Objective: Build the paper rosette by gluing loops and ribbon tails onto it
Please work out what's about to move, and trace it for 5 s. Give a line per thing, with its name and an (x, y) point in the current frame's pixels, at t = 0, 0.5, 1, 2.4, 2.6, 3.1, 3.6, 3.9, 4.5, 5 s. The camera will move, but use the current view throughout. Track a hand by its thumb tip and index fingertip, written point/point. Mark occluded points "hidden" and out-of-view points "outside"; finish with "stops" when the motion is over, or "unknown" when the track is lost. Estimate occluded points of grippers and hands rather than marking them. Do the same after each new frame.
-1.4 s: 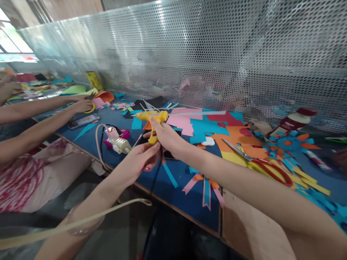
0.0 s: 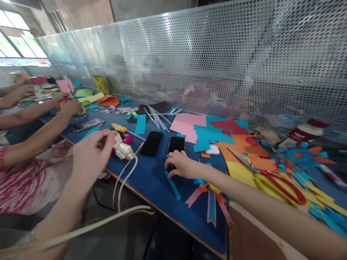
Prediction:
blue paper strip loop: (174, 187) (175, 189) (176, 173) (208, 160) (209, 162) (212, 161) (211, 158) stops
left hand: (110, 137)/(113, 136) (159, 162)/(161, 159) (174, 166)/(175, 168) (204, 160)/(204, 160) (204, 160)/(205, 159) (209, 164)/(207, 159) (208, 163)/(207, 160) stops
right hand: (167, 179)/(168, 171) (168, 183)/(164, 172) (175, 162)/(173, 160) (213, 165)/(210, 159) (214, 168)/(214, 169) (216, 165)/(215, 166) (216, 162)/(215, 166) stops

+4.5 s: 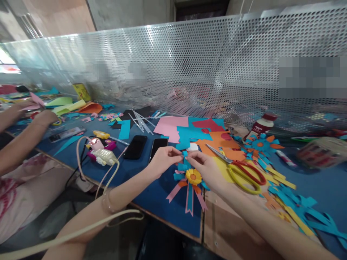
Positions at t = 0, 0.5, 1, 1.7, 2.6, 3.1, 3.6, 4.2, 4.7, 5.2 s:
blue paper strip loop: (185, 154) (184, 154) (183, 154) (184, 154) (184, 155) (206, 152) (204, 157) (206, 161) (211, 169) (213, 173)
left hand: (183, 158)/(183, 156) (183, 157)/(182, 156) (182, 155)/(180, 155) (183, 154)/(181, 153) (183, 154)/(182, 152) (207, 150)/(206, 148) (204, 156)/(202, 154) (207, 160)/(204, 158) (213, 168)/(209, 166) (217, 171)/(211, 169)
right hand: (187, 157)/(188, 160) (187, 157)/(188, 159) (186, 160)/(188, 158) (186, 160)/(187, 162) (186, 161)/(186, 161) (207, 174)/(204, 165) (211, 185)/(205, 181) (214, 185)/(206, 182) (217, 183)/(210, 181) (214, 181)/(216, 179)

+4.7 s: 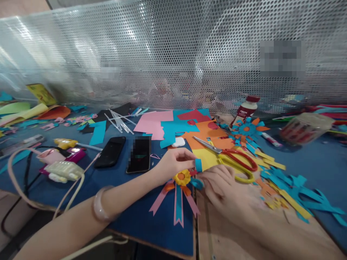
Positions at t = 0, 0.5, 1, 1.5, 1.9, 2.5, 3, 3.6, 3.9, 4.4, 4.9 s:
blue paper strip loop: (198, 165) (201, 169) (205, 175) (205, 176) (206, 178) (206, 178) (205, 175) (204, 171) (203, 169) (198, 163) (200, 165)
left hand: (201, 164)/(196, 161) (205, 167)/(198, 165) (205, 173)/(201, 171) (204, 174)/(203, 173) (205, 176)/(203, 175) (205, 176)/(203, 175) (204, 174)/(200, 171) (204, 171)/(199, 168) (204, 170)/(198, 166) (197, 161)/(193, 159) (201, 165)/(195, 162)
right hand: (207, 180)/(198, 180) (203, 179)/(205, 175) (205, 180)/(206, 181) (206, 182)/(207, 182) (206, 183)/(207, 185) (203, 185)/(204, 184) (209, 185)/(204, 185) (209, 183)/(204, 184) (213, 179)/(205, 183) (208, 178)/(203, 180) (212, 174)/(208, 181)

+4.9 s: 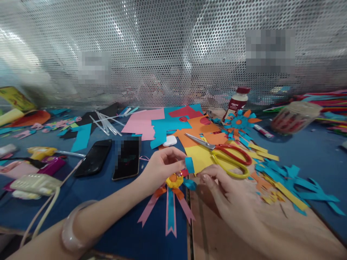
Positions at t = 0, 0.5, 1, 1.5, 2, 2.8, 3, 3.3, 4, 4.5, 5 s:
blue paper strip loop: (189, 165) (190, 169) (180, 155) (175, 152) stops
left hand: (191, 165)/(186, 162) (191, 169)/(190, 165) (178, 154)/(177, 151) (197, 177)/(204, 172) (199, 184)/(209, 183) (197, 177)/(201, 178) (200, 183)/(205, 184) (200, 183)/(204, 185) (198, 174)/(202, 176) (201, 192)/(206, 189) (200, 201)/(207, 200)
right hand: (205, 174)/(201, 182) (209, 167)/(201, 168) (208, 162)/(206, 168) (203, 172)/(204, 185) (202, 178)/(205, 194) (200, 178)/(204, 195) (199, 179)/(202, 194) (199, 180)/(201, 194) (200, 178)/(202, 192) (196, 189)/(199, 199) (196, 202)/(202, 209)

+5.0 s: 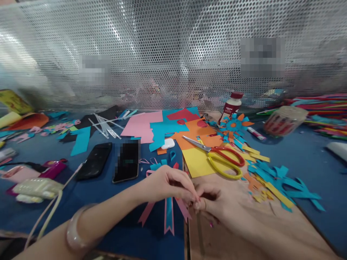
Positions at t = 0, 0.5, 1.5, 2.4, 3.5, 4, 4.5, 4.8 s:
blue paper strip loop: (172, 155) (172, 155) (172, 155) (172, 155) (192, 159) (199, 170) (195, 174) (193, 176)
left hand: (195, 201)/(201, 200) (195, 203)/(200, 200) (194, 202)/(197, 200) (198, 178)/(196, 187) (187, 166)/(186, 168) (192, 177)/(191, 177) (190, 172)/(192, 176) (189, 175)/(190, 178)
right hand: (191, 202)/(197, 208) (192, 202)/(195, 207) (192, 205)/(196, 207) (203, 187)/(194, 185) (194, 174)/(193, 172) (196, 180)/(196, 186) (194, 182)/(198, 189) (193, 185)/(197, 192)

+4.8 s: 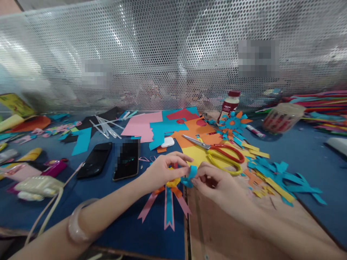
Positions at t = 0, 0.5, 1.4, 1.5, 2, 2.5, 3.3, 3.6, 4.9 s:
blue paper strip loop: (192, 172) (191, 173) (194, 164) (194, 164) (191, 170) stops
small pink paper loop: (144, 160) (144, 160) (144, 160) (144, 160) (153, 176) (155, 177) (146, 158) (145, 158) (143, 169)
left hand: (189, 170)/(189, 173) (190, 169)/(187, 174) (156, 165)/(152, 162) (153, 167)/(148, 163) (152, 174)/(146, 175) (150, 172)/(149, 173) (143, 158)/(149, 153) (144, 160)/(144, 160) (152, 154)/(151, 155)
right hand: (193, 179)/(197, 186) (189, 182)/(193, 186) (196, 168)/(197, 178) (199, 168)/(199, 176) (198, 170)/(197, 170) (199, 170)/(197, 169) (199, 171)/(196, 172) (199, 171)/(196, 172) (200, 168)/(197, 167)

